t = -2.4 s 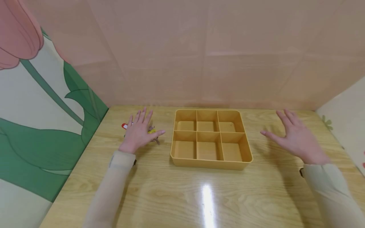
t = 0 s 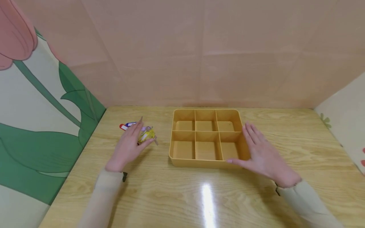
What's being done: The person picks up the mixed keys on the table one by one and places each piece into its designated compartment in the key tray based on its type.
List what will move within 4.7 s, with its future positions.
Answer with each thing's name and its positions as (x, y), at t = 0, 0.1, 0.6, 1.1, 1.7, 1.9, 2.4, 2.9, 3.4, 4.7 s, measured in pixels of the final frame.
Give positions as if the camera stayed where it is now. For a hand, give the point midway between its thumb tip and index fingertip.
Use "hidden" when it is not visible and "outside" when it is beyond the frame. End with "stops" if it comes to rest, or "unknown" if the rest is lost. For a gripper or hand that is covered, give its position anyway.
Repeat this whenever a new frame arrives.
key with black tag: hidden hidden hidden (135, 145) (135, 145) (135, 145) (133, 146) (135, 145) (138, 145) (141, 134)
left hand: (154, 131) (154, 131) (152, 131) (143, 131) (142, 137) (141, 142) (140, 146) (141, 146) (142, 144) (143, 135)

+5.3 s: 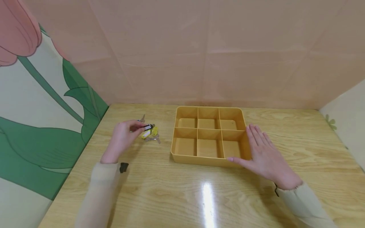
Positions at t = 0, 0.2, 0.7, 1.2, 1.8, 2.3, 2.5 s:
key with black tag: (148, 127) (151, 126) (156, 122) (162, 118) (172, 113) (181, 112) (186, 112)
left hand: (151, 128) (154, 126) (159, 122) (165, 118) (175, 112) (184, 110) (189, 111)

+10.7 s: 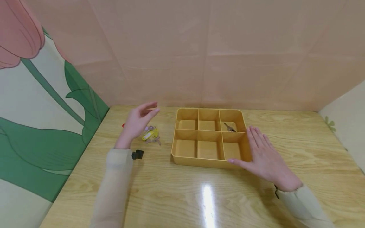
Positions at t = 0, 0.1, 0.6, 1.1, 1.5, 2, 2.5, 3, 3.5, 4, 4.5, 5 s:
key with yellow tag: (148, 136) (148, 136) (148, 136) (148, 136) (148, 136) (149, 135) (149, 136) (149, 137) (149, 136) (149, 134) (151, 129) (151, 122)
left hand: (165, 106) (163, 106) (159, 111) (156, 119) (154, 125) (153, 132) (154, 136) (154, 136) (154, 134) (155, 131) (156, 126) (157, 120)

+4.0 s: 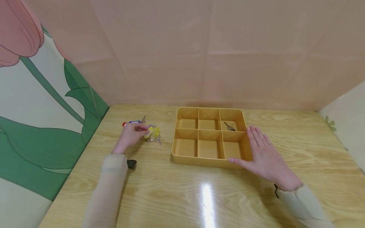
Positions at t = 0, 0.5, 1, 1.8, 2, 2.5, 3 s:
key with yellow tag: (149, 133) (151, 128) (152, 121) (157, 115) (158, 113) (163, 111) (172, 110)
left hand: (155, 130) (156, 125) (157, 119) (163, 112) (163, 110) (167, 108) (177, 107)

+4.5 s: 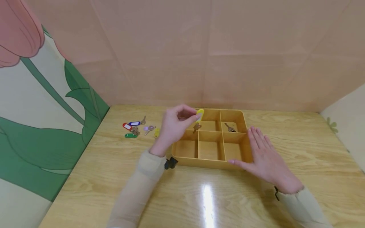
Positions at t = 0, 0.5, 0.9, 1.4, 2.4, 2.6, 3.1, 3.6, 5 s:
key with yellow tag: (199, 117) (208, 120) (215, 122) (224, 127) (238, 130) (239, 133) (241, 138) (235, 151) (235, 151)
left hand: (205, 115) (214, 117) (222, 119) (232, 124) (246, 126) (247, 128) (249, 133) (248, 126) (225, 115)

